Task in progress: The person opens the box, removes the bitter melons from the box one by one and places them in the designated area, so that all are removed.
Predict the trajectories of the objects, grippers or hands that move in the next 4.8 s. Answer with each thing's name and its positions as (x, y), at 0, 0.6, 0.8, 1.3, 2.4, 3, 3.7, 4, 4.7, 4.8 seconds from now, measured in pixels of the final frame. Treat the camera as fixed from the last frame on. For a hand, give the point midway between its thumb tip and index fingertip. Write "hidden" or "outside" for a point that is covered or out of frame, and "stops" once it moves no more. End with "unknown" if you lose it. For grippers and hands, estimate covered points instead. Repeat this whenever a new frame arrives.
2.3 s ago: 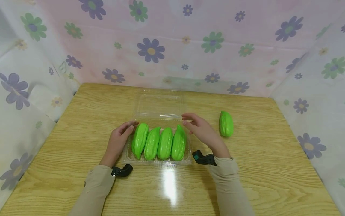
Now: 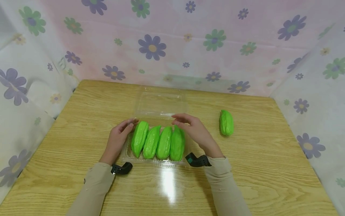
green bitter melon: (177, 143) (178, 144) (178, 144) (178, 142) (192, 127) (198, 124) (208, 122) (211, 122) (216, 123) (216, 124)
right hand: (177, 119) (172, 130) (172, 133) (174, 130) (193, 112) (201, 110) (212, 108) (214, 109) (219, 109) (219, 110)

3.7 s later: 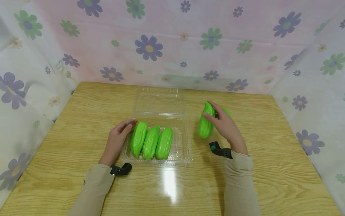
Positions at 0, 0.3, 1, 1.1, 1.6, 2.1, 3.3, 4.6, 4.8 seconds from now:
green bitter melon: (206, 121) (209, 121) (214, 122) (214, 122) (216, 124) (213, 125) stops
green bitter melon: (227, 113) (227, 113) hidden hidden hidden hidden (231, 120) (234, 122) (234, 122)
right hand: (210, 107) (212, 108) (217, 108) (217, 109) (218, 110) (215, 112) stops

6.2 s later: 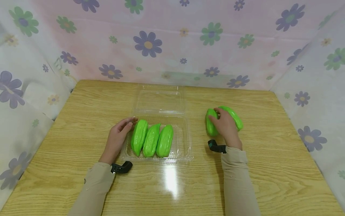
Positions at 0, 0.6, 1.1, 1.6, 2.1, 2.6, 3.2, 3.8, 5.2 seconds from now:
right hand: (215, 112) (218, 112) (219, 111) (219, 106) (208, 105) (191, 109) (175, 116) (167, 122) (163, 128)

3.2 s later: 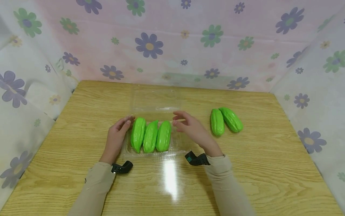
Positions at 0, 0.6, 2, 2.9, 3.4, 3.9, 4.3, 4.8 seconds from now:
green bitter melon: (164, 136) (164, 136) (163, 135) (165, 129) (170, 124) (181, 118) (190, 115) (199, 115)
right hand: (176, 117) (168, 123) (163, 129) (167, 122) (172, 116) (183, 109) (193, 106) (203, 106)

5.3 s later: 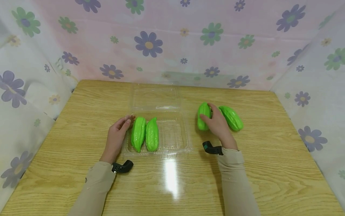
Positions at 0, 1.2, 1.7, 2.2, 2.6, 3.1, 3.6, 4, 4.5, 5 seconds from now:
right hand: (208, 108) (211, 111) (212, 110) (212, 109) (214, 107) (207, 105) (192, 109) (179, 114) (169, 120) (162, 124)

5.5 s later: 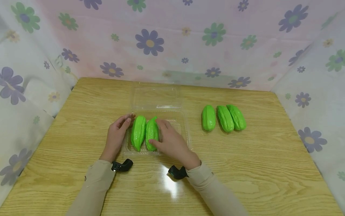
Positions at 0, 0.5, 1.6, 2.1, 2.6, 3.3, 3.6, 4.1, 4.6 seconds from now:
green bitter melon: (152, 134) (152, 134) (152, 134) (152, 132) (153, 128) (156, 123) (158, 119) (165, 112) (175, 107)
right hand: (155, 130) (152, 135) (153, 135) (156, 133) (158, 130) (161, 125) (164, 121) (172, 114) (186, 106)

